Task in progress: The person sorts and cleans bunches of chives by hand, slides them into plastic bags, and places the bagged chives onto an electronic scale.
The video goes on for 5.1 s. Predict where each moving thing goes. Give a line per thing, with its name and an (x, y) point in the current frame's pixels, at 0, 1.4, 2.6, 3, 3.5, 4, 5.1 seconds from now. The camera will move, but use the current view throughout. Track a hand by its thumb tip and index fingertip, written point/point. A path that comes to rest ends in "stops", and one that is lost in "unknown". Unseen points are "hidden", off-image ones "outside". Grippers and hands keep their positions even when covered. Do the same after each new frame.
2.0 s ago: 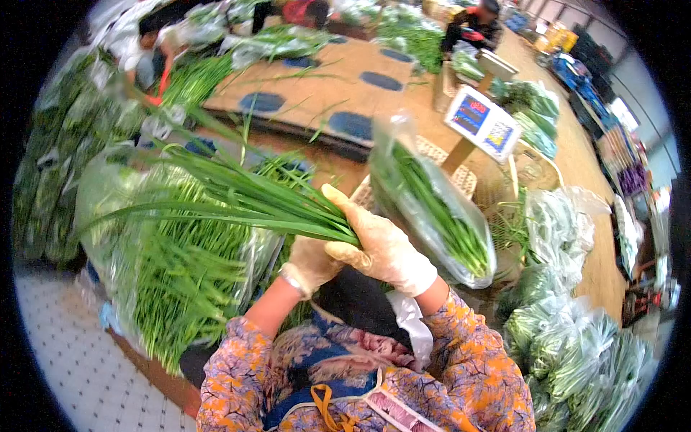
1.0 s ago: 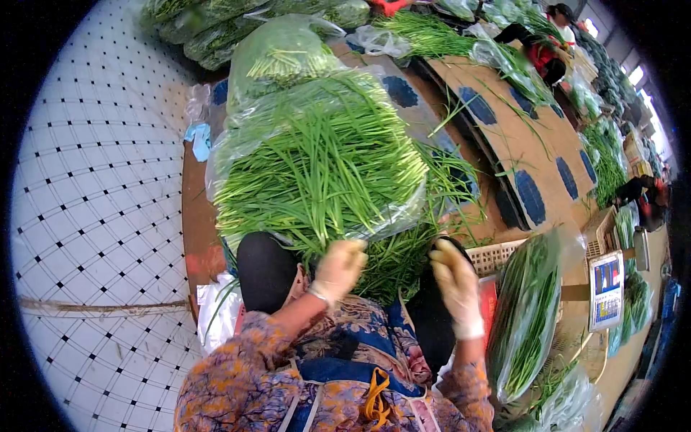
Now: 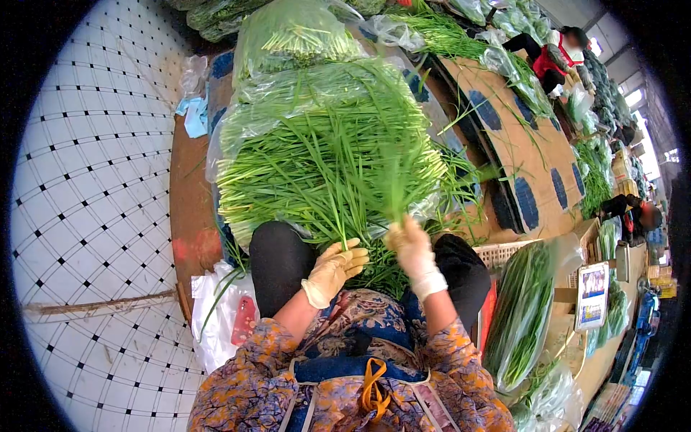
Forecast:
bunch of green chives: (351, 189) (337, 184) (330, 190) (333, 192) (336, 195) (338, 197) (307, 186)
left hand: (346, 249)/(356, 240) (356, 254)/(348, 233) (322, 237)/(346, 237) (322, 236)/(349, 237) (335, 240)/(353, 239) (347, 247)/(355, 244) (328, 235)/(336, 227)
right hand: (390, 227)/(390, 220) (343, 232)/(349, 226) (394, 233)/(389, 227) (355, 230)/(358, 221) (367, 220)/(370, 218) (373, 237)/(382, 248) (389, 238)/(393, 232)

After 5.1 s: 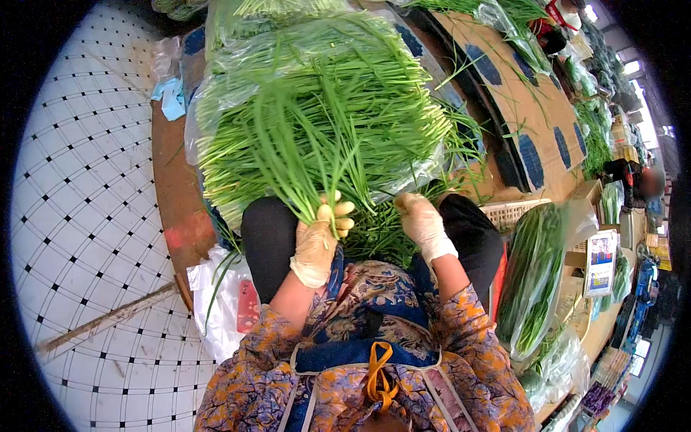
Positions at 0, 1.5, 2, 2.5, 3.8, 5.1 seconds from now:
bunch of green chives: (297, 157) (311, 164) (313, 166) (309, 166) (304, 162) (364, 170)
left hand: (326, 209)/(335, 198) (347, 213)/(355, 207) (349, 214)/(358, 208) (349, 217)/(353, 209) (344, 210)/(357, 206) (389, 236)/(390, 230)
right hand: (394, 205)/(397, 197) (373, 221)/(375, 225) (361, 227)/(361, 239) (369, 219)/(365, 230) (356, 238)/(365, 202) (397, 221)/(396, 225)

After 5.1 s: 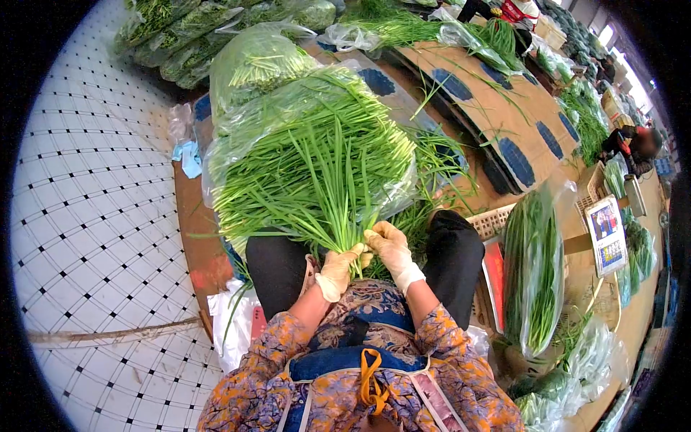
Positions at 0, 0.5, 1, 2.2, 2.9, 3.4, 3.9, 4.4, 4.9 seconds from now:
bunch of green chives: (333, 194) (323, 193) (424, 189) (556, 251) hidden hidden hidden hidden hidden
clear plastic bag of chives: (534, 268) (534, 268) (534, 268) (544, 262) (544, 268) (538, 267) (537, 269) (535, 268) (557, 270)
left hand: (361, 246)/(363, 242) (354, 239)/(357, 238) (395, 268)/(389, 252) (575, 184)/(574, 192) (581, 184)/(584, 184) (580, 183)/(582, 183) (576, 186)/(577, 186) (576, 185)/(578, 186) (601, 139)/(601, 144)
right hand: (367, 233)/(369, 237) (398, 243)/(403, 245) (402, 218)/(402, 209) (549, 295)/(572, 282) (573, 311)/(583, 310) (572, 324)/(573, 326) (563, 335)/(565, 331) (563, 341)/(562, 350) (603, 354)/(595, 358)

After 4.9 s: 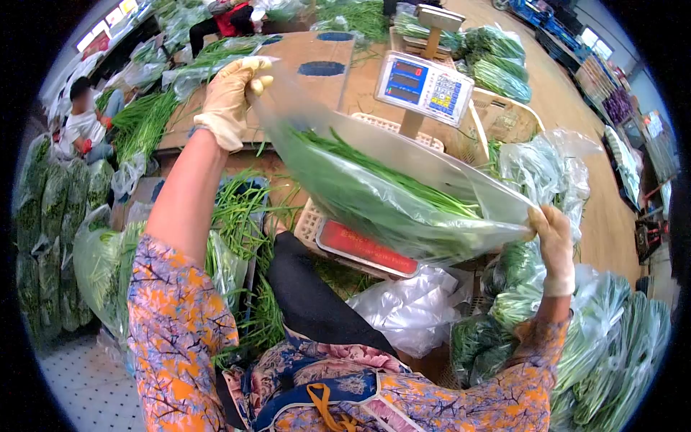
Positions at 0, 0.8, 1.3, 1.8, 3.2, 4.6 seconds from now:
clear plastic bag of chives: (383, 194) (349, 202) (332, 219) (177, 343) stops
left hand: (254, 61)/(263, 61) (268, 116)/(275, 110) (285, 120)/(285, 112) (272, 311)/(259, 294) (229, 288)/(241, 278) (222, 285)/(235, 268)
right hand: (530, 209)/(525, 220) (439, 275)/(446, 264) (444, 223)/(435, 193) (244, 248)/(219, 232) (230, 249)/(221, 245) (228, 279)/(224, 257)

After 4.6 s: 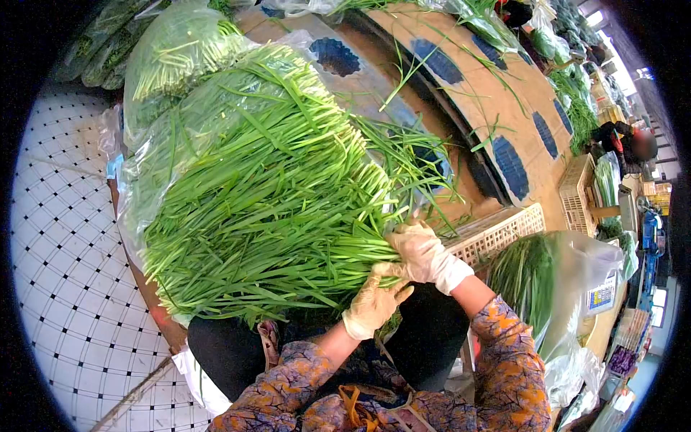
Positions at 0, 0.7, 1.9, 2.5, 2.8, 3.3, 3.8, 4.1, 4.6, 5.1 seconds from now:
large bunch of green chives: (313, 254) (309, 237) hidden (241, 209) (237, 213) (242, 210) (256, 159) (251, 262) (252, 274) (254, 292)
left hand: (370, 266)/(395, 256) (382, 228)/(386, 205) (399, 353)/(406, 329) (277, 312)/(299, 301) (285, 285)/(294, 274) (293, 280)/(301, 274) (309, 387)/(323, 354) (305, 343)/(314, 314) (298, 352)/(312, 333) (304, 345)/(316, 328)
right hand: (382, 266)/(392, 232) (386, 237)/(374, 188) unknown

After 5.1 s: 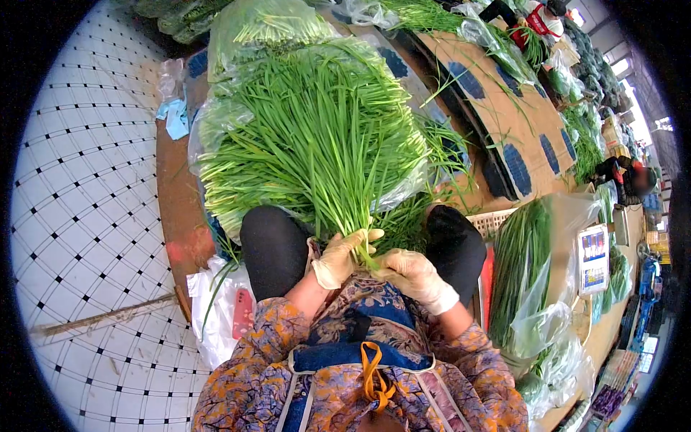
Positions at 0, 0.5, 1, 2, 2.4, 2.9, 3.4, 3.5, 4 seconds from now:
large bunch of green chives: (340, 167) (340, 166) (338, 168) (338, 162) (341, 158) (336, 162) (338, 160) (338, 161) (331, 156)
right hand: (380, 275)/(379, 269) (402, 252)/(408, 250) (371, 225)/(384, 219) (393, 254)/(400, 253) (363, 247)/(366, 243) (401, 256)/(418, 244) (363, 235)/(370, 233) (364, 249)/(367, 247) (359, 206)/(368, 209)

